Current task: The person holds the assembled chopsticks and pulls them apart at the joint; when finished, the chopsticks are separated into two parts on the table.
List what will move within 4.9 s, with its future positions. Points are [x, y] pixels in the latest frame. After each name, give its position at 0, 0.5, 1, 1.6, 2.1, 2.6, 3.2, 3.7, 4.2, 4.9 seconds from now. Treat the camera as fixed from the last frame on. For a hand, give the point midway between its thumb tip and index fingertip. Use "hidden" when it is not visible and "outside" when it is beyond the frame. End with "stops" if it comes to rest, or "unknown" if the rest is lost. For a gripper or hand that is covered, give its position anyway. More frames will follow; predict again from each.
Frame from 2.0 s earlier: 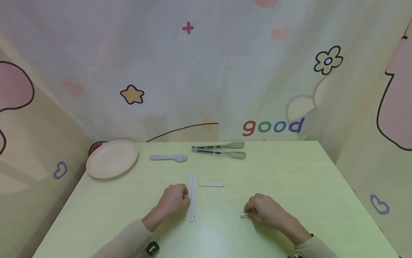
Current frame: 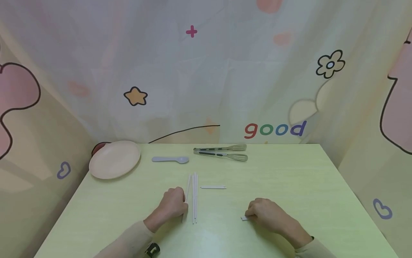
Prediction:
white chopstick lower half: [184, 209] [182, 207] [177, 203] [175, 193] [178, 184] [182, 178] [187, 168] [193, 170] [199, 173] [205, 174]
white chopstick upper half: [189, 185] [188, 185] [186, 182] [189, 173] [194, 165] [201, 161] [208, 156] [217, 164] [224, 173] [227, 174]
left hand: [187, 200] [184, 199] [182, 195] [181, 187] [182, 181] [186, 174] [190, 166] [194, 168] [200, 170] [207, 172]
right hand: [247, 212] [247, 211] [247, 211] [247, 202] [246, 192] [246, 181] [244, 171] [237, 164] [228, 167] [223, 173]

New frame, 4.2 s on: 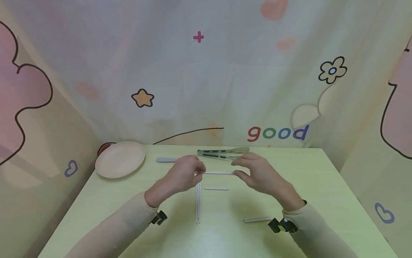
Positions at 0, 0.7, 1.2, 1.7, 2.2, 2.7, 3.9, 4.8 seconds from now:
white chopstick lower half: [204, 173] [209, 175] [212, 174] [202, 173] [192, 171] [197, 174] [211, 176] [216, 181]
white chopstick upper half: [229, 173] [231, 175] [231, 175] [245, 174] [258, 174] [259, 182] [255, 197] [255, 203]
left hand: [205, 171] [211, 173] [214, 172] unknown

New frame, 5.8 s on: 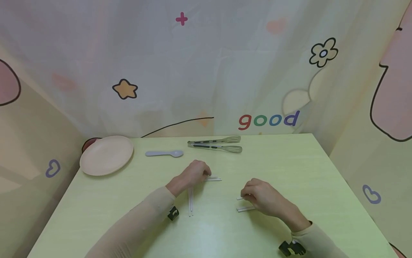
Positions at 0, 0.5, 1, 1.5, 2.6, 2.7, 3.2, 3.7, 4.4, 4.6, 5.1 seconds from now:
white chopstick upper half: [246, 197] [246, 198] [246, 199] [246, 200] [245, 205] stops
left hand: [211, 172] [212, 173] [212, 173] [212, 173] [196, 177] [194, 178] [190, 189] [191, 195] [187, 196] [185, 196] [184, 197]

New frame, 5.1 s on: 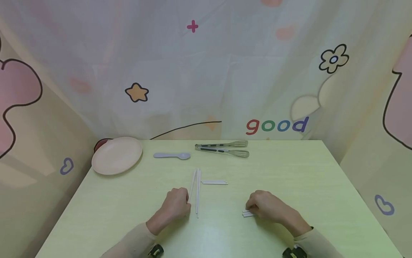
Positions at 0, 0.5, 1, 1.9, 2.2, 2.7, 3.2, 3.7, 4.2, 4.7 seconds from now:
white chopstick lower half: [189, 205] [186, 204] [180, 202] [175, 191] [178, 187] [181, 185] [186, 181] [190, 177] [195, 175] [201, 175]
white chopstick upper half: [193, 181] [191, 180] [189, 179] [194, 171] [200, 175] [206, 176] [211, 177] [215, 173] [221, 172] [227, 174]
left hand: [190, 199] [186, 198] [181, 197] [179, 187] [181, 184] [184, 181] [188, 178] [191, 174] [195, 172] [200, 172]
right hand: [247, 205] [247, 204] [247, 204] [247, 204] [247, 203] [247, 196] [249, 189] [247, 180] [243, 173] [236, 171]

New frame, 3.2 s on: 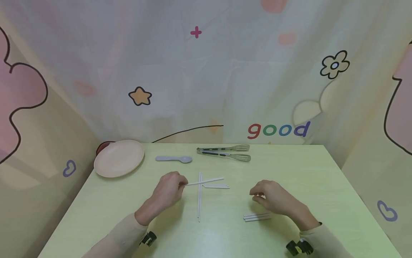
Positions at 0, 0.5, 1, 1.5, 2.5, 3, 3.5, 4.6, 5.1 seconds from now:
white chopstick lower half: [188, 184] [192, 180] [197, 178] [203, 178] [208, 179] [210, 179] [211, 177] [173, 165] [186, 168]
white chopstick upper half: [213, 180] [217, 177] [223, 175] [229, 177] [234, 179] [233, 179] [233, 178] [268, 163] [258, 169]
left hand: [189, 181] [192, 177] [197, 175] [202, 175] [207, 176] [210, 176] [211, 174] [172, 165] [185, 165]
right hand: [251, 193] [249, 184] [245, 176] [238, 175] [230, 177] [228, 177] [229, 174] [263, 162] [253, 167]

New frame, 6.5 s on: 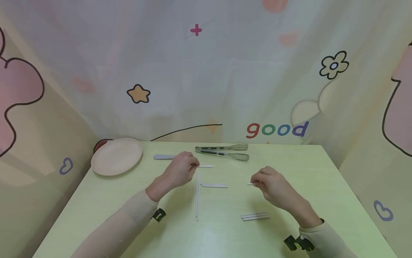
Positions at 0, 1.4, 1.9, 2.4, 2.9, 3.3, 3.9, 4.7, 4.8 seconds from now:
white chopstick lower half: [202, 166] [209, 172] [210, 174] [211, 177] [212, 179] [213, 180] stops
white chopstick upper half: [257, 184] [254, 193] [254, 197] [254, 199] [253, 201] [253, 201] [253, 204] stops
left hand: [201, 165] [207, 169] [208, 170] [208, 173] [208, 175] [210, 176] stops
right hand: [252, 180] [249, 190] [249, 192] [249, 194] [248, 196] [248, 197] [248, 198] stops

